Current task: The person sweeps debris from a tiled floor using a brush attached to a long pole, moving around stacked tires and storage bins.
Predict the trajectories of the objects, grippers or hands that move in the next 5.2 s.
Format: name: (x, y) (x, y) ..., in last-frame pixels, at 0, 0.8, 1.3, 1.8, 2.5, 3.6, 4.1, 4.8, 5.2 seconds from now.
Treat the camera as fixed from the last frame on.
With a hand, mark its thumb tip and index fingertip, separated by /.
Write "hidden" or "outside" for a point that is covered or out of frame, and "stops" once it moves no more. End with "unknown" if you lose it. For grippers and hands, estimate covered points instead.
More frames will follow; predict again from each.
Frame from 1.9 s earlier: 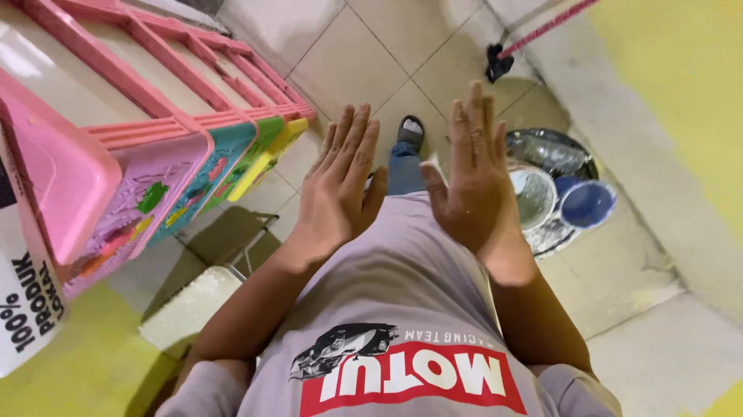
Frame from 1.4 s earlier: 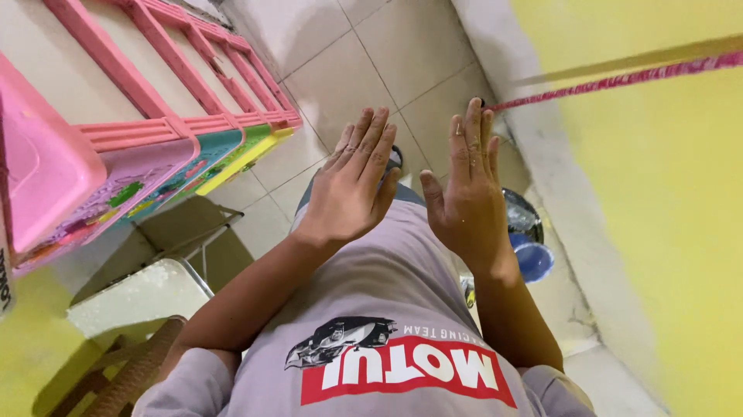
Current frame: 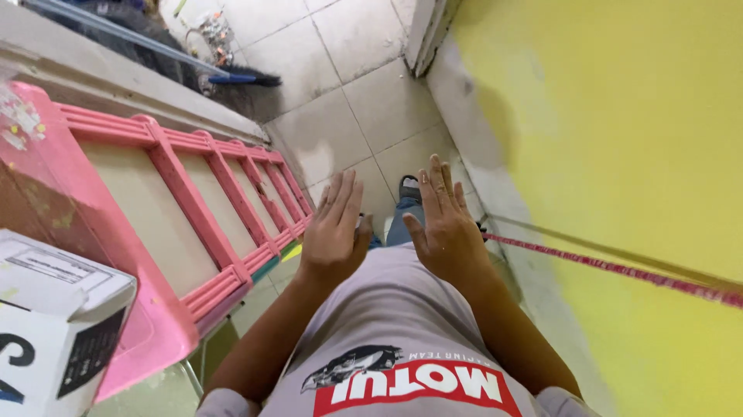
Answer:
left hand: (366, 216)/(356, 180) (378, 118)/(352, 87) (320, 69)/(294, 35) (277, 37)/(256, 5) outside outside outside outside outside
right hand: (405, 215)/(425, 173) (423, 92)/(420, 41) (352, 54)/(350, 4) (320, 37)/outside outside outside outside outside outside

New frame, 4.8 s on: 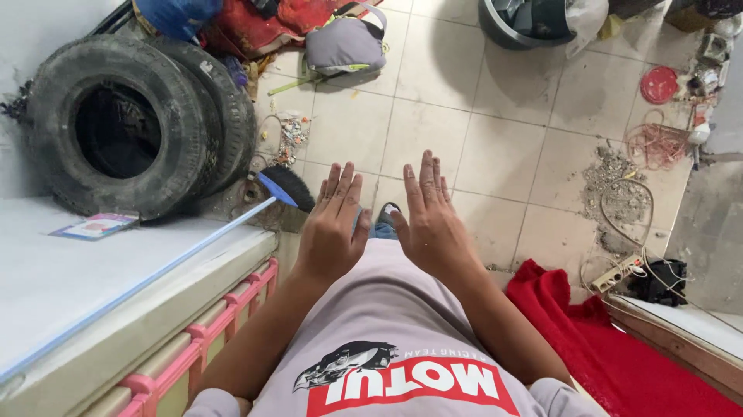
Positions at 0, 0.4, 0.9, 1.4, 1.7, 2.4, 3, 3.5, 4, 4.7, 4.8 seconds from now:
left hand: (365, 210)/(358, 175) (349, 140)/(345, 103) (326, 91)/(325, 52) (342, 23)/outside outside outside outside (212, 34)/(182, 37) (173, 44)/(141, 65) (187, 53)/(172, 90) (189, 60)/(173, 95)
right hand: (390, 212)/(410, 167) (379, 151)/(401, 102) (349, 109)/(373, 59) (356, 27)/outside outside outside outside (218, 10)/outside (166, 19)/(117, 12) (156, 37)/(113, 57) (159, 44)/(117, 63)

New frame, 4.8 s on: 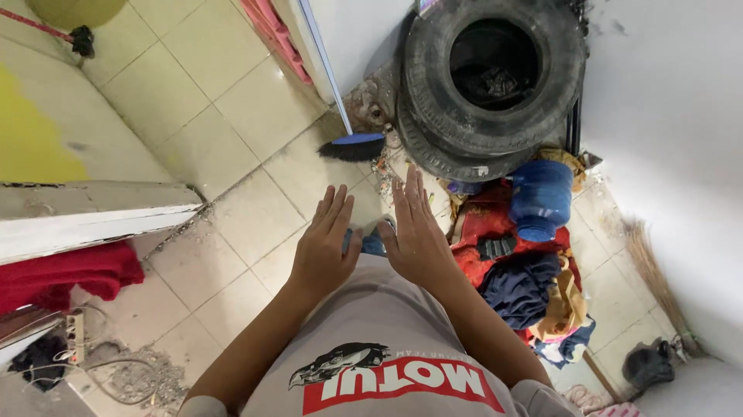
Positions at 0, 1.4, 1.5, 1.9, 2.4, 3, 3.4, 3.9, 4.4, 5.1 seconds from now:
blue broom with black bristles: (327, 67) (327, 67) (327, 67) (327, 67) (339, 51) (345, 50) (347, 77) (344, 111) (328, 133) (314, 148)
left hand: (358, 230)/(349, 197) (233, 169)/(216, 138) (233, 157)/(216, 125) (260, 89)/(242, 56) (274, 21)/outside (296, 14)/outside (303, 37)/(291, 9) (269, 27)/(260, 10) (260, 77)/(257, 57) (231, 120)/(223, 103)
right hand: (380, 222)/(397, 181) (260, 143)/(278, 99) (263, 127)/(280, 81) (274, 67)/(290, 14) outside outside outside outside (207, 35)/(216, 26) (77, 91)/(70, 82)

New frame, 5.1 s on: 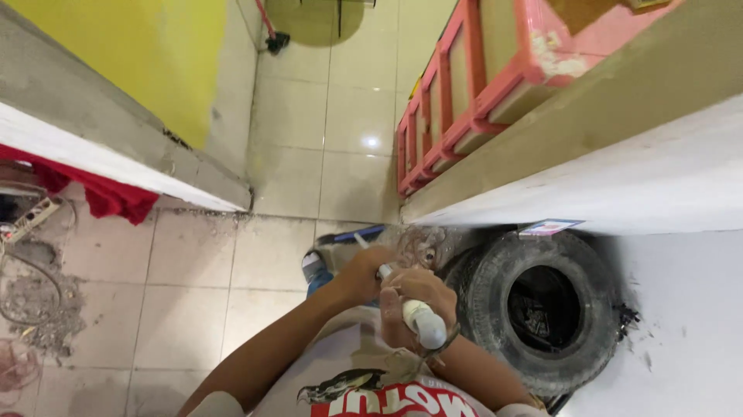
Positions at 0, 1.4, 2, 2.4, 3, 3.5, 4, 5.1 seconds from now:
blue broom with black bristles: (384, 271) (364, 192) (359, 148) (342, 117) (339, 99) (338, 63) (357, 45) outside
left hand: (397, 281)/(402, 266) (356, 160)/(369, 138) (339, 86)/(356, 61) (312, 51)/(338, 24) (312, 13)/outside outside outside outside
right hand: (391, 290)/(395, 286) (356, 94)/(360, 93) outside outside outside outside outside outside

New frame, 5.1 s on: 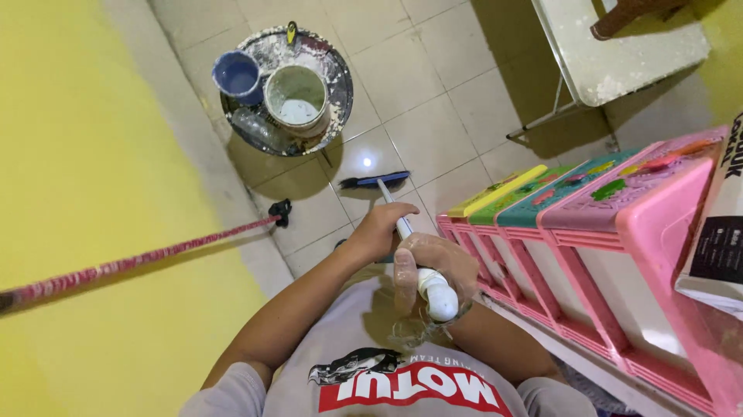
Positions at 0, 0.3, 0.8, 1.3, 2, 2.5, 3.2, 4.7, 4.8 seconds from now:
blue broom with black bristles: (401, 222) (408, 177) (434, 79) outside outside outside outside outside outside
left hand: (402, 234)/(416, 211) (413, 198)/(423, 181) (433, 112)/(448, 98) (439, 56)/(452, 36) outside outside outside outside outside
right hand: (406, 253)/(407, 253) (411, 189)/(415, 191) (457, 59)/(454, 65) outside outside outside outside outside outside

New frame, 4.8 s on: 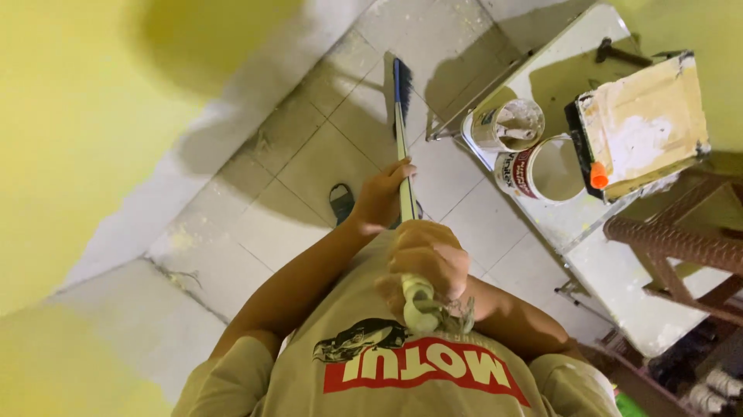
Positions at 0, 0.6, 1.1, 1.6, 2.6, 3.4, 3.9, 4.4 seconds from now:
blue broom with black bristles: (405, 180) (409, 115) (459, 43) outside outside outside outside outside
left hand: (409, 182)/(413, 171) (414, 129)/(420, 121) (445, 85)/(457, 74) (456, 62)/(466, 46) (458, 23)/(471, 19) outside outside outside
right hand: (385, 279)/(405, 274) (368, 201)/(387, 183) (426, 89)/(449, 69) (443, 4)/outside outside outside outside outside

